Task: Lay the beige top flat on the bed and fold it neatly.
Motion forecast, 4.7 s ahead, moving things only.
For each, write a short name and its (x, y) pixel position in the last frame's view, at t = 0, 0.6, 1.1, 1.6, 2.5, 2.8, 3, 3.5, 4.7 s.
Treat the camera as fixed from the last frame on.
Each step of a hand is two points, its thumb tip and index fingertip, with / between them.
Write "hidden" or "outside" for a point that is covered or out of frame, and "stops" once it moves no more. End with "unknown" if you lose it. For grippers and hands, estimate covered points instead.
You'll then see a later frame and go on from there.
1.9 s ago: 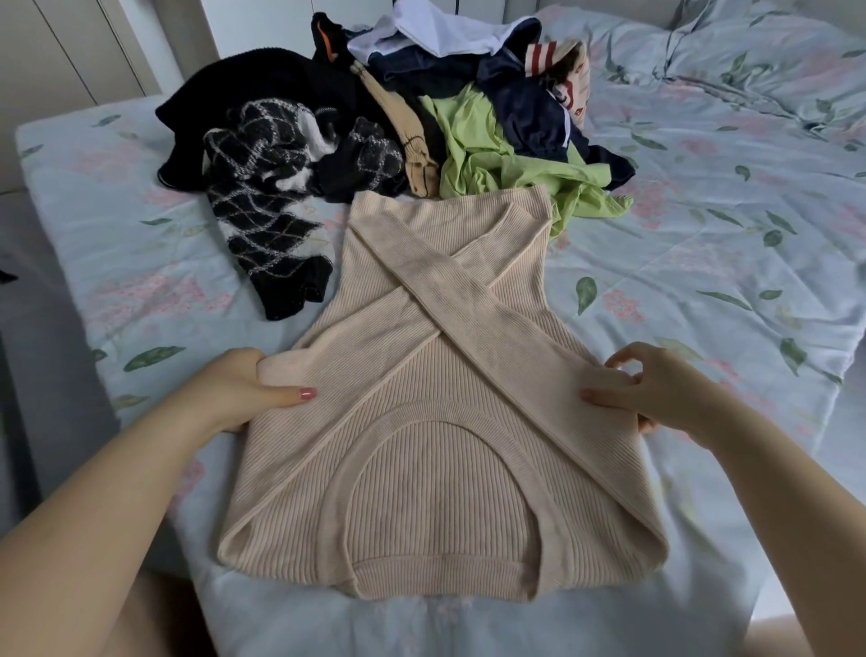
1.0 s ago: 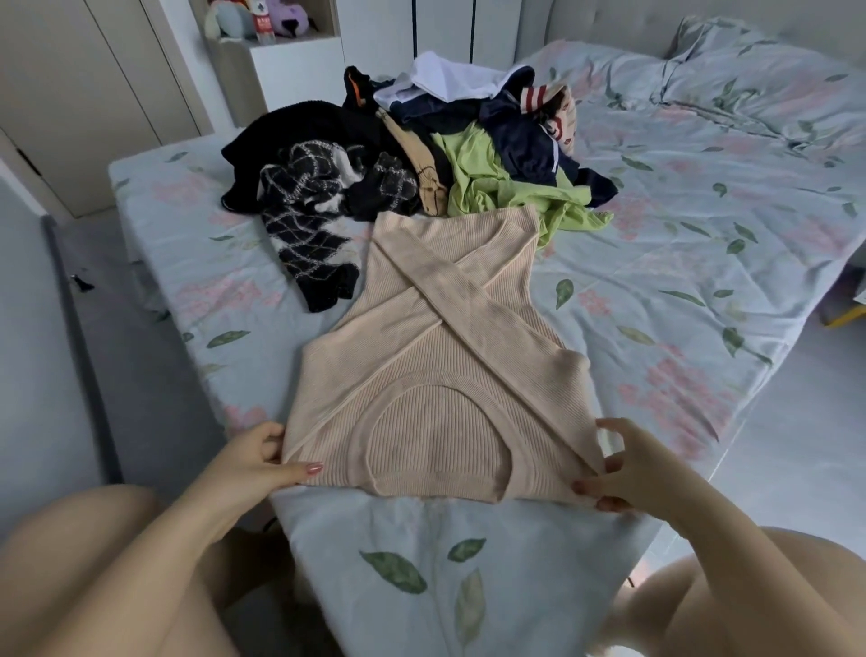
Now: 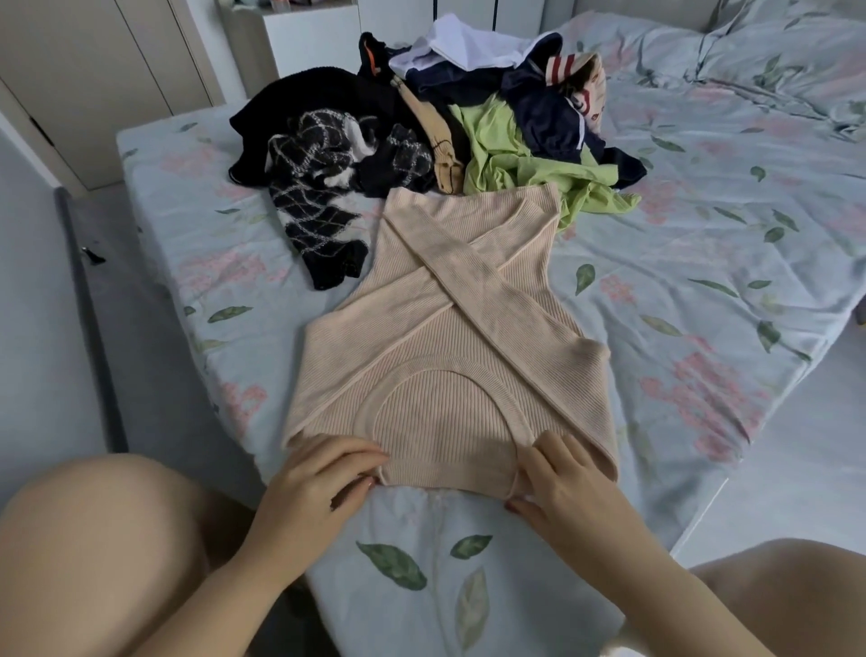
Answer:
beige ribbed top: (453, 350) (454, 349) (454, 352) (453, 351) (461, 449) (463, 387) (464, 351) stops
left hand: (372, 478)/(384, 458) (369, 477)/(370, 485) (285, 416)/(277, 411) (300, 391)/(280, 387) (245, 559)/(232, 549) (240, 468)/(266, 463) (272, 355)/(285, 346) (331, 327)/(343, 322) (335, 291)/(323, 305)
right hand: (514, 521)/(531, 483) (531, 516)/(540, 514) (597, 429)/(613, 411) (602, 400)/(613, 382) (673, 571)/(669, 554) (682, 469)/(668, 462) (657, 379)/(647, 368) (603, 328)/(605, 323) (588, 301)/(593, 307)

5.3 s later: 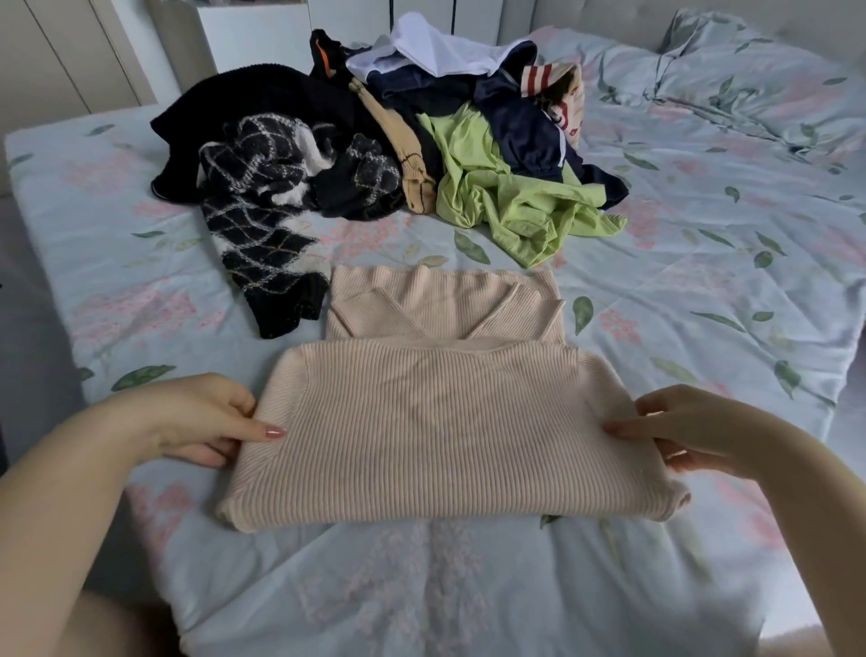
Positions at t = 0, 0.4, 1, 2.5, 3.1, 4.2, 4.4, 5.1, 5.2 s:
beige ribbed top: (453, 409) (456, 408) (457, 406) (453, 406) (459, 401) (458, 375) (456, 377) (460, 368) (460, 368)
left hand: (283, 439)/(263, 439) (294, 410)/(268, 412) (300, 369)/(316, 355) (318, 512)/(327, 429) (254, 500)/(291, 475) (321, 298)/(299, 292) (352, 324)/(287, 288) (396, 329)/(395, 298) (443, 355)/(455, 321)
right hand: (609, 436)/(618, 444) (614, 471)/(611, 455) (593, 361)/(600, 354) (604, 525)/(586, 435) (663, 491)/(660, 481) (579, 314)/(619, 306) (561, 346)/(605, 321) (542, 321)/(567, 280) (495, 340)/(499, 300)

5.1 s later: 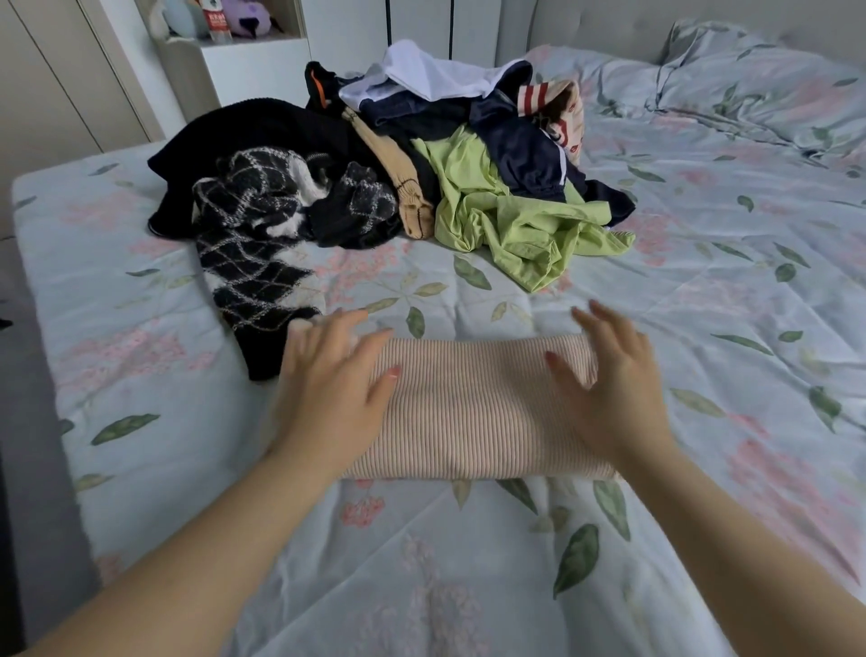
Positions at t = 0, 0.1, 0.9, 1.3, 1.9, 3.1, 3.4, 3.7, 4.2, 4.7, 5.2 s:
beige ribbed top: (463, 406) (463, 406) (463, 406) (463, 406) (463, 406) (457, 409) (449, 408) (454, 405) (587, 351) (718, 337) (728, 315)
left hand: (390, 369)/(388, 335) (441, 397)/(454, 358) (405, 395)/(401, 347) (460, 405)/(461, 362) (395, 379)/(390, 335) (359, 384)/(340, 382) (349, 381)/(341, 387) (346, 374)/(339, 366) (481, 292)/(464, 279) (650, 246)/(626, 237) (652, 235)/(633, 231)
right hand: (548, 355)/(574, 309) (496, 381)/(500, 333) (514, 398)/(523, 352) (470, 403)/(469, 355) (541, 376)/(552, 338) (568, 382)/(586, 396) (554, 396)/(576, 397) (567, 401)/(571, 391) (714, 357)/(732, 353) (860, 373)/outside outside

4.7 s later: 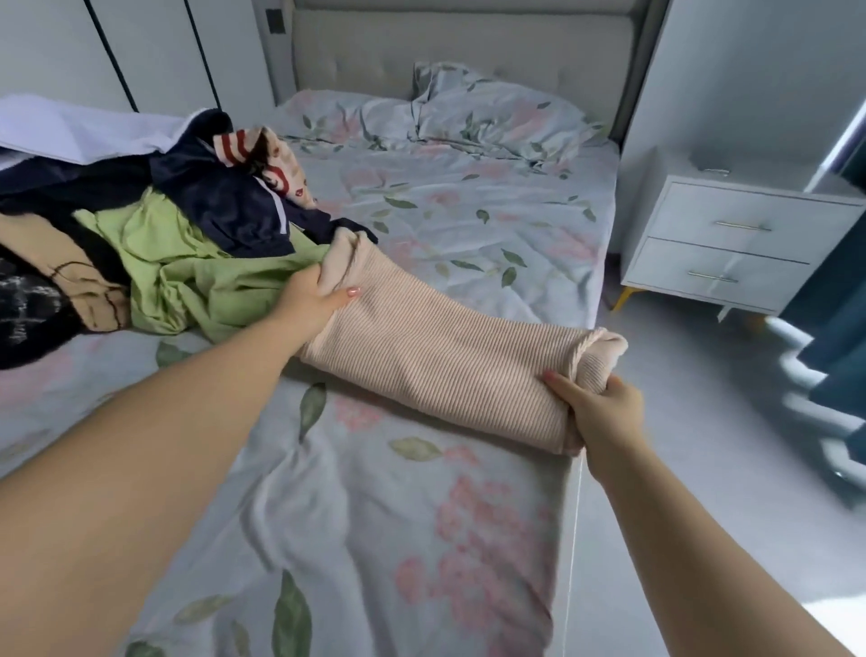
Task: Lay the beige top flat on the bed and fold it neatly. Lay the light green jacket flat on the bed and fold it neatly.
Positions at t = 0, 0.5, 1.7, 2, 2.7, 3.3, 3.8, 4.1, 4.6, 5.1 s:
beige ribbed top: (449, 360) (465, 332) (485, 295) (477, 292) stops
black and white plaid sweater: (27, 309) (27, 309) (27, 309) (27, 309) (27, 309) outside outside outside outside outside
left hand: (358, 287)/(342, 281) (371, 272)/(356, 270) (400, 262)/(367, 261) (363, 297)/(342, 280) outside outside outside outside outside outside
right hand: (543, 371)/(566, 374) (557, 327)/(572, 334) (559, 294)/(603, 296) (558, 322)/(579, 300) (280, 474)/(254, 486) (210, 518)/(160, 544) (201, 528)/(158, 554) (217, 519)/(181, 543) (210, 549)/(160, 579) (230, 501)/(183, 527)

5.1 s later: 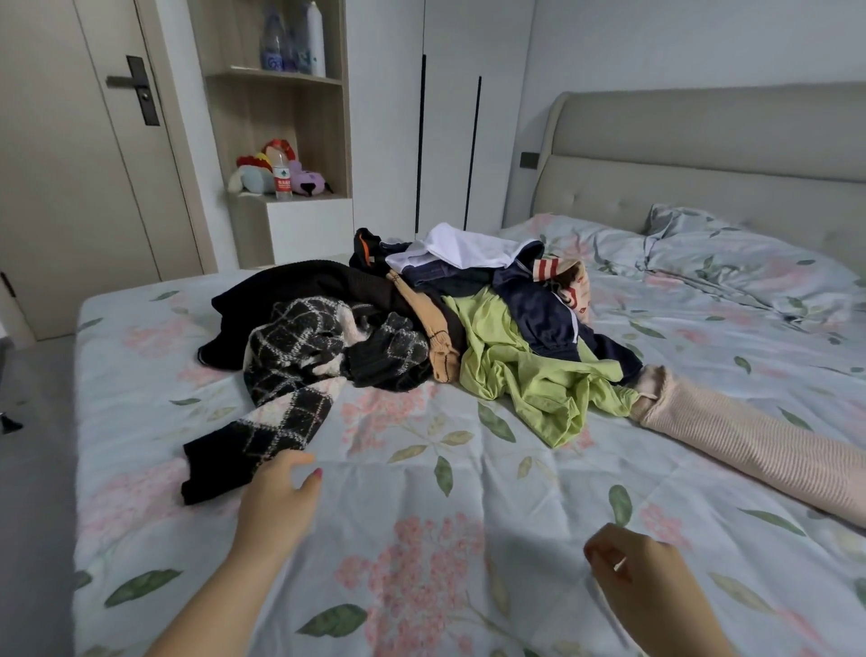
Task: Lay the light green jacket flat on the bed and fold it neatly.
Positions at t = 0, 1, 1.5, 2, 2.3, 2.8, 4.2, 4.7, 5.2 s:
light green zip jacket: (530, 368) (522, 398) (530, 556) (521, 567) (499, 592) (479, 620) (485, 643) (460, 612) (468, 624)
left hand: (311, 473)/(310, 460) (336, 463)/(335, 453) (477, 570)/(435, 535) (475, 571)/(437, 502) (521, 576)/(484, 497) (484, 552)/(491, 557) (371, 542)/(353, 530) (233, 472)/(236, 476) (385, 503)/(331, 477)
right hand: (596, 566)/(587, 574) (542, 488)/(553, 503) outside (602, 568)/(636, 558) (512, 626)/(519, 644) (590, 544)/(600, 533) (622, 583)/(609, 572) (689, 549)/(684, 515) (560, 624)/(556, 618)

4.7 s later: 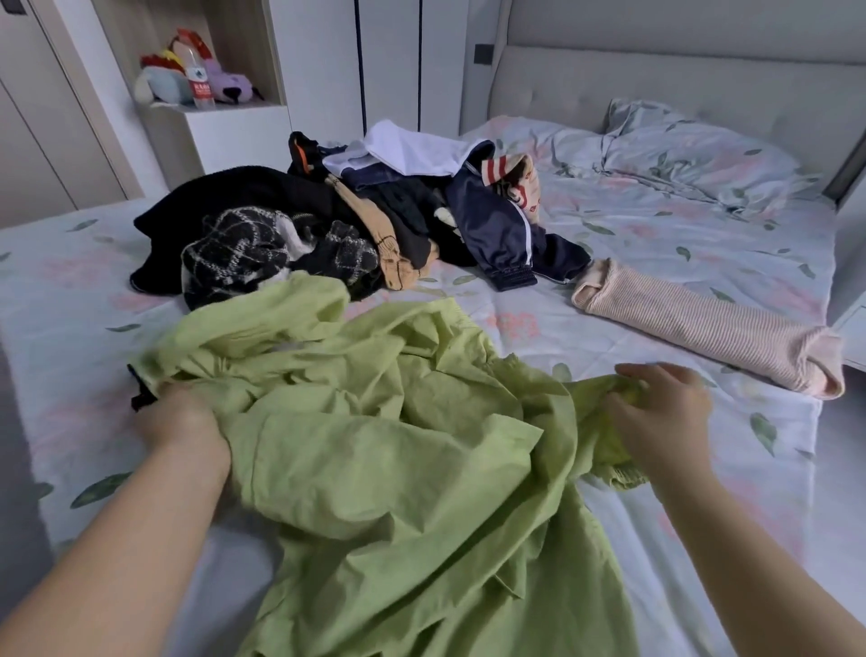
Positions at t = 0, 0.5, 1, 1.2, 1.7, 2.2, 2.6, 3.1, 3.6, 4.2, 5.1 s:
light green zip jacket: (413, 474) (421, 484) (443, 490) (451, 496) (453, 504) (444, 477) (484, 361) hidden hidden (530, 182) (448, 411)
left hand: (176, 378)/(183, 385) (336, 393)/(283, 379) (388, 471)/(391, 359) (380, 541)/(430, 407) (391, 479)/(415, 390) (363, 407)/(354, 348) (317, 219)/(307, 140) unknown
right hand: (611, 399)/(609, 373) (500, 471)/(497, 468) (539, 406)/(549, 390) (536, 388)/(541, 348) (489, 439)/(472, 421) (565, 363)/(576, 391) (745, 31)/(780, 62) unknown

